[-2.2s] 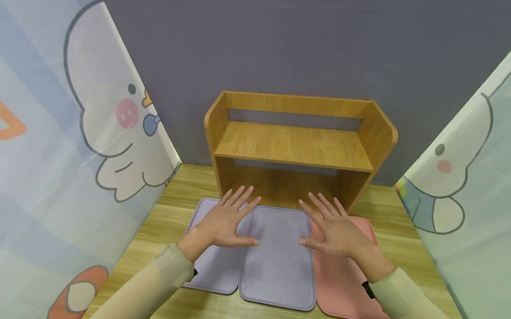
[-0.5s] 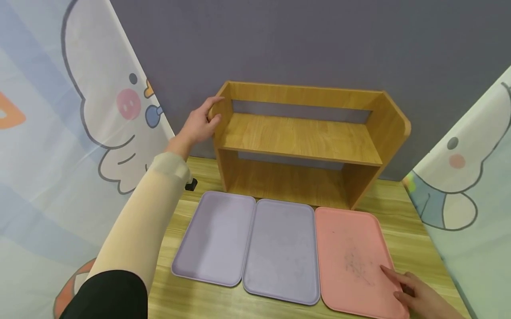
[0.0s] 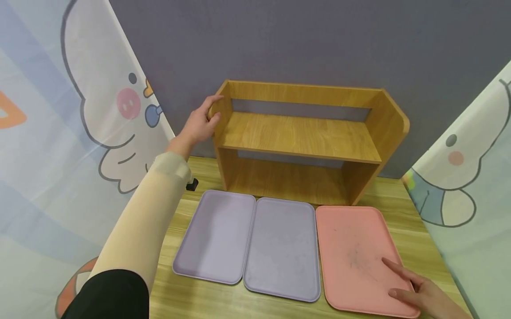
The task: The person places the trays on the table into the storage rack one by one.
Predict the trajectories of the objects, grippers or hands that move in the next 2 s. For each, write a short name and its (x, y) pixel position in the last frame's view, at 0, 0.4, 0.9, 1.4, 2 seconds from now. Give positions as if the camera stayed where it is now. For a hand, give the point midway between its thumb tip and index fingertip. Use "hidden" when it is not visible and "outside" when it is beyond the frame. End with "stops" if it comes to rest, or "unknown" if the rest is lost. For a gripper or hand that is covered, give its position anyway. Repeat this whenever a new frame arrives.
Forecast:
pink tray: (360, 256) (363, 256) (361, 251) (349, 240) (331, 227)
right hand: (392, 277) (393, 277) (394, 274) (382, 263) (365, 248)

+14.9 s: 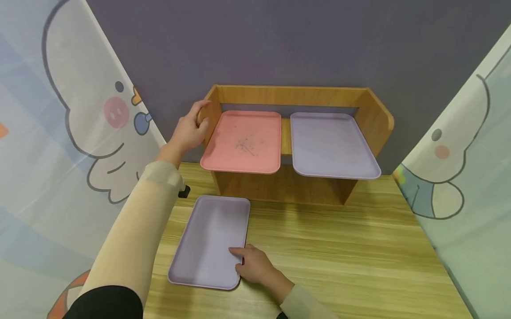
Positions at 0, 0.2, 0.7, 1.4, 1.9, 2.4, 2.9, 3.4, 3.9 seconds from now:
purple tray: (213, 240) (215, 241) (220, 244) (241, 245) (274, 230) (287, 214) (289, 198) (287, 192) (287, 190)
right hand: (231, 264) (234, 264) (233, 264) (264, 263) (295, 250) (308, 233) (310, 216) (306, 209) (305, 207)

